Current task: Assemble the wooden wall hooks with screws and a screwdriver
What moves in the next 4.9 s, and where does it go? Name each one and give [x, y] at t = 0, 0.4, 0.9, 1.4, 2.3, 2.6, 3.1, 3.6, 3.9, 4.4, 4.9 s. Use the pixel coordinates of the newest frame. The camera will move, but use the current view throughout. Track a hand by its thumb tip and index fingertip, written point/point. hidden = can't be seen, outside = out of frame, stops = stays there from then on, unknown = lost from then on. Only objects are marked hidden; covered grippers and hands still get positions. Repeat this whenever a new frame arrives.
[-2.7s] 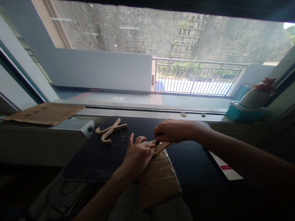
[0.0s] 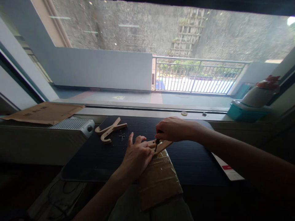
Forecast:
right hand: [157, 137]/[162, 138] [164, 138]/[160, 143] [156, 136]/[161, 138] [160, 140]/[163, 143] [161, 139]/[160, 141] [161, 138]/[163, 142] [156, 138]/[162, 139] [163, 137]/[163, 140] [158, 138]/[164, 139] [166, 138]/[163, 142] [161, 138]/[161, 139]

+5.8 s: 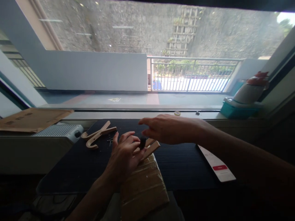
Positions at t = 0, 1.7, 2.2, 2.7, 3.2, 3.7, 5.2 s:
black-handled screwdriver: [142, 144] hidden hidden [137, 144] [147, 144] hidden [138, 151]
right hand: [148, 134]/[144, 130] [239, 181]/[231, 180] [238, 184]/[231, 184] [234, 164]/[225, 161] [166, 134]/[156, 128] [143, 149]/[139, 148] [144, 148]/[145, 152]

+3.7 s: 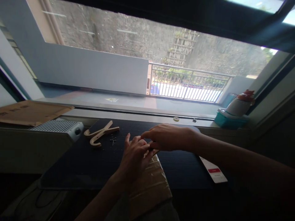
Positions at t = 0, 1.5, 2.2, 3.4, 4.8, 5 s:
left hand: [152, 151]/[153, 151] [143, 159]/[142, 164] [143, 159]/[143, 164] [143, 159]/[142, 164] [133, 164]/[131, 156] [133, 164]/[131, 156]
right hand: [153, 147]/[149, 146] [152, 147]/[152, 151] stops

